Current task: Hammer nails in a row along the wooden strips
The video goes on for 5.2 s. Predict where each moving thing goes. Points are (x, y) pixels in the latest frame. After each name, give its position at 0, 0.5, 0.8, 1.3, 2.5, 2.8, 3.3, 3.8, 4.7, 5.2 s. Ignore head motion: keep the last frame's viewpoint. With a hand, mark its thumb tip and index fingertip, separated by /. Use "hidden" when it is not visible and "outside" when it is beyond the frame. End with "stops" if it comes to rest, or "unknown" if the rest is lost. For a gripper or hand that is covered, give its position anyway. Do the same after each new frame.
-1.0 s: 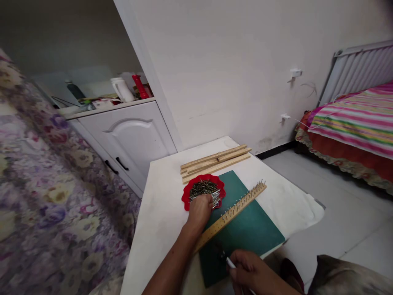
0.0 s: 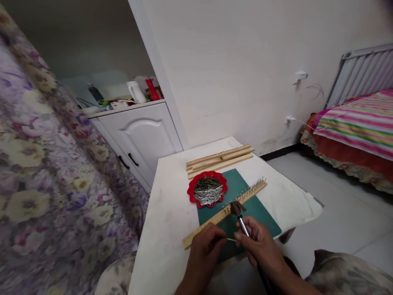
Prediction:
claw hammer: (246, 233) (246, 233) (248, 232) (253, 226) (236, 224) (231, 225) (236, 223) (238, 220) (241, 219) (243, 223)
metal nail: (232, 240) (232, 235) (231, 233) (219, 212) (221, 213) (221, 212) (221, 212) hidden hidden hidden
left hand: (226, 240)/(226, 245) (229, 233)/(230, 235) (225, 230)/(227, 231) (219, 211)/(219, 213) (220, 213)/(223, 213) (218, 214)/(222, 215) (220, 215)/(223, 214) (203, 200)/(205, 201) (220, 209)/(223, 212) (231, 225)/(231, 227)
right hand: (234, 232)/(239, 229) (234, 230)/(239, 227) (234, 232)/(239, 226) (242, 220)/(244, 219) (229, 215)/(229, 223) (225, 219)/(227, 226) (228, 216)/(229, 222) (231, 212)/(233, 219) (230, 214)/(233, 215) (233, 217)/(234, 216)

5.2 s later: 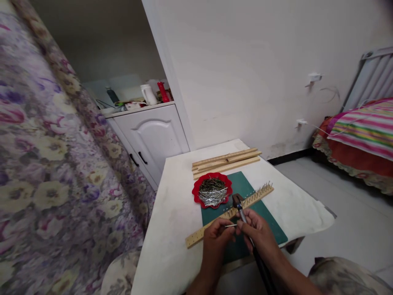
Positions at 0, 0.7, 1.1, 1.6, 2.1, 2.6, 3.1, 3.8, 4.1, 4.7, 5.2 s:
claw hammer: (246, 225) (250, 225) (249, 224) (241, 232) (238, 231) (242, 229) (240, 229) (242, 225) (242, 225) (244, 228) (243, 229)
metal nail: (231, 226) (224, 215) (225, 214) hidden hidden hidden hidden hidden hidden hidden hidden
left hand: (234, 227)/(234, 228) (222, 217)/(225, 220) (224, 217)/(226, 219) (224, 219)/(227, 221) (223, 220)/(226, 222) (225, 219)/(228, 221) (224, 220)/(228, 223) (209, 201)/(210, 203) (208, 198)/(210, 200) (229, 233)/(229, 235) (230, 233)/(228, 231)
right hand: (236, 219)/(238, 218) (241, 217)/(242, 218) (241, 217)/(242, 218) (232, 227)/(233, 229) (229, 226)/(231, 231) (235, 223)/(236, 224) (232, 224)/(234, 226) (234, 218)/(236, 223) (233, 220)/(234, 222) (232, 223)/(235, 222) (232, 224)/(234, 222)

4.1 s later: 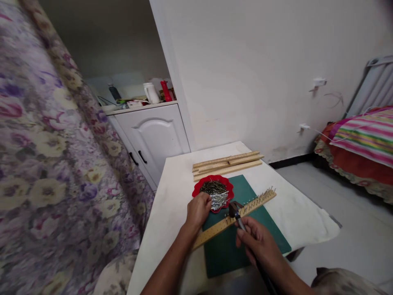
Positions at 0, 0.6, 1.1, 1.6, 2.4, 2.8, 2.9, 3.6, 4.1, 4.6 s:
claw hammer: (245, 233) (247, 236) (247, 237) (251, 233) (248, 235) (237, 238) (236, 238) (241, 236) (235, 239) (258, 227)
metal nail: hidden (233, 238) (230, 237) (221, 220) (223, 219) (223, 220) (223, 220) (223, 221) hidden hidden
left hand: (209, 201)/(211, 203) (231, 240)/(231, 242) (232, 240)/(230, 238) (221, 220)/(221, 222) (222, 221)/(226, 223) (220, 223)/(223, 227) (219, 224)/(222, 228) (222, 222)/(225, 225) (220, 225)/(223, 229) (216, 235)/(216, 226)
right hand: (236, 227)/(237, 229) (235, 230)/(237, 228) (235, 231)/(237, 229) (241, 226)/(243, 228) (238, 228)/(240, 229) (230, 233)/(229, 233) (228, 232)/(228, 234) (233, 230)/(232, 231) (227, 234)/(228, 237) (249, 219)/(249, 220)

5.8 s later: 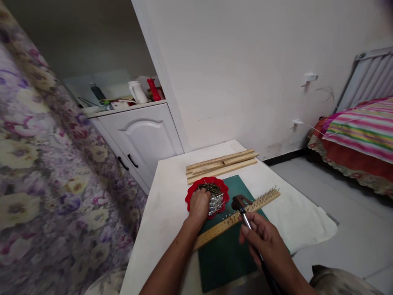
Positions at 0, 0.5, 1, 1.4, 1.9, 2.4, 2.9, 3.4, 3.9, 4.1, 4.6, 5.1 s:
claw hammer: (250, 228) (248, 228) (243, 230) (244, 235) (253, 229) (251, 230) (241, 244) (238, 245) (247, 236) stops
metal nail: hidden hidden (220, 218) (226, 235) (220, 225) (223, 222) hidden hidden hidden hidden hidden hidden
left hand: (208, 198)/(210, 200) (208, 202)/(211, 205) (215, 223)/(220, 227) (229, 238)/(227, 236) (218, 227)/(219, 228) (222, 225)/(225, 228) (222, 226)/(225, 230) (222, 226)/(225, 230) (207, 219)/(211, 219) (205, 211)/(208, 213) (211, 207)/(213, 209) (208, 207)/(208, 209)
right hand: (241, 223)/(243, 225) (238, 221)/(240, 223) (232, 222)/(235, 224) (233, 229)/(235, 227) (245, 219)/(246, 224) (244, 221)/(243, 224) (232, 238)/(233, 244) (230, 240)/(232, 246) (239, 227)/(240, 234) stops

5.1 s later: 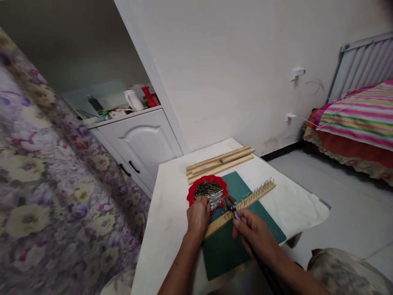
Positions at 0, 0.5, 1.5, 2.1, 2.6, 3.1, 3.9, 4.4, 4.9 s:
claw hammer: (241, 225) (240, 225) (243, 226) (246, 222) (245, 223) (239, 227) (231, 233) (243, 225) (241, 223)
metal nail: hidden (204, 208) (226, 223) (220, 217) (220, 217) (221, 216) hidden hidden hidden
left hand: (208, 203)/(209, 205) (204, 208)/(206, 209) (224, 224)/(223, 222) (219, 217)/(221, 219) (218, 217)/(222, 218) (220, 218)/(223, 218) (217, 220)/(221, 223) (208, 216)/(211, 215) (208, 206)/(209, 210)
right hand: (234, 218)/(235, 224) (232, 217)/(233, 223) (231, 218)/(234, 218) (235, 214)/(237, 217) (235, 215)/(237, 217) (230, 221)/(231, 223) (223, 229)/(225, 233) (234, 219)/(235, 223) (233, 218)/(234, 221)

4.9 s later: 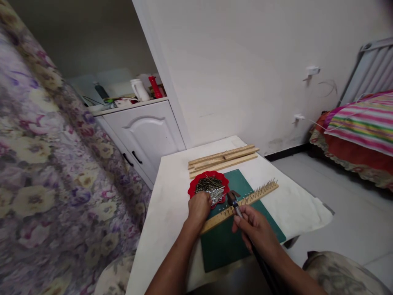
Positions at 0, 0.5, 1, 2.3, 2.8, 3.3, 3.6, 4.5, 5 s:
claw hammer: (243, 220) (244, 219) (243, 222) (241, 229) (235, 233) (242, 226) (244, 225) stops
metal nail: hidden hidden (225, 223) (223, 215) hidden hidden hidden hidden hidden
left hand: (209, 201)/(210, 205) (219, 217)/(221, 219) (227, 225)/(225, 223) (221, 217)/(224, 220) (219, 218)/(223, 220) (217, 223)/(218, 220) (210, 228)/(212, 221) (214, 199)/(214, 202) (208, 210)/(211, 213)
right hand: (234, 214)/(235, 218) (232, 212)/(235, 215) (232, 217)/(235, 215) (231, 223)/(232, 225) (226, 230)/(228, 233) (233, 221)/(234, 223) (234, 218)/(236, 220) (234, 215)/(236, 217) (231, 216)/(234, 217)

